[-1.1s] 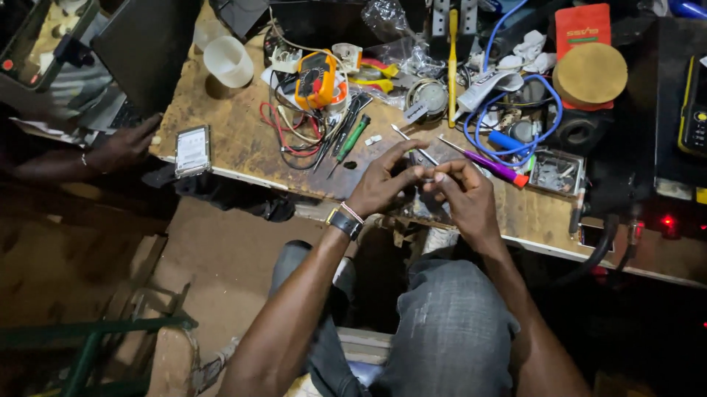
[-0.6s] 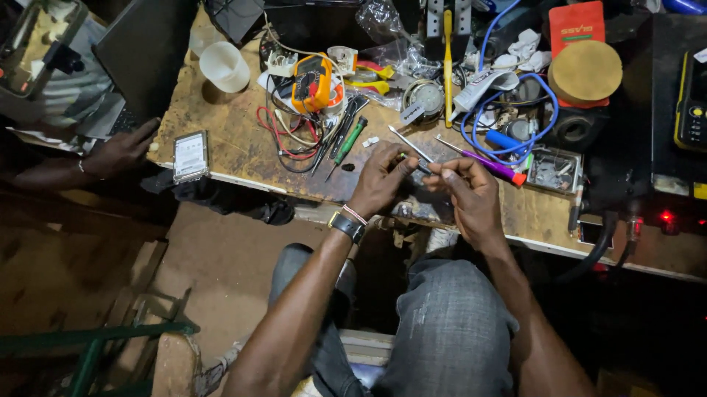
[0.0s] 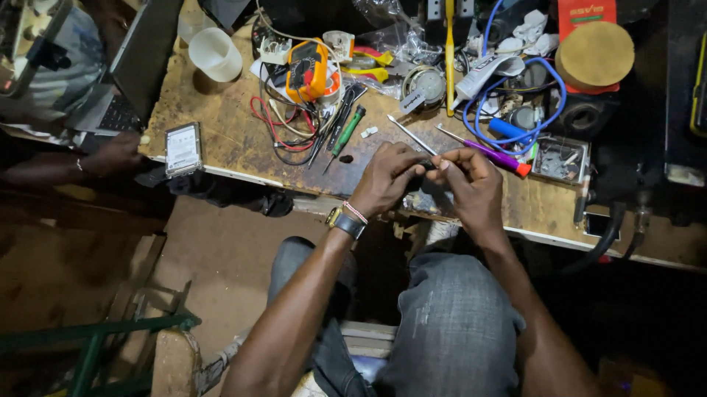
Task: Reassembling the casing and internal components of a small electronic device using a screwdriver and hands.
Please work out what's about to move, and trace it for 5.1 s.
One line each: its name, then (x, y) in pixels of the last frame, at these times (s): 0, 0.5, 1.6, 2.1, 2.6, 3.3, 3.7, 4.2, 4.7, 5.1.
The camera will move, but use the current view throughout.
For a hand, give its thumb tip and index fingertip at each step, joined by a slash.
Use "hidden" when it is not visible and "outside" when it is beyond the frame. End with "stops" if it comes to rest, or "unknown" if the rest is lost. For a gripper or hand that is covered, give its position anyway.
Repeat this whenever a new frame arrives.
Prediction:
right hand: (444, 163)/(445, 158) (435, 166)/(434, 161) (437, 166)/(431, 163) (435, 168)/(433, 164) (436, 172)/(436, 169) stops

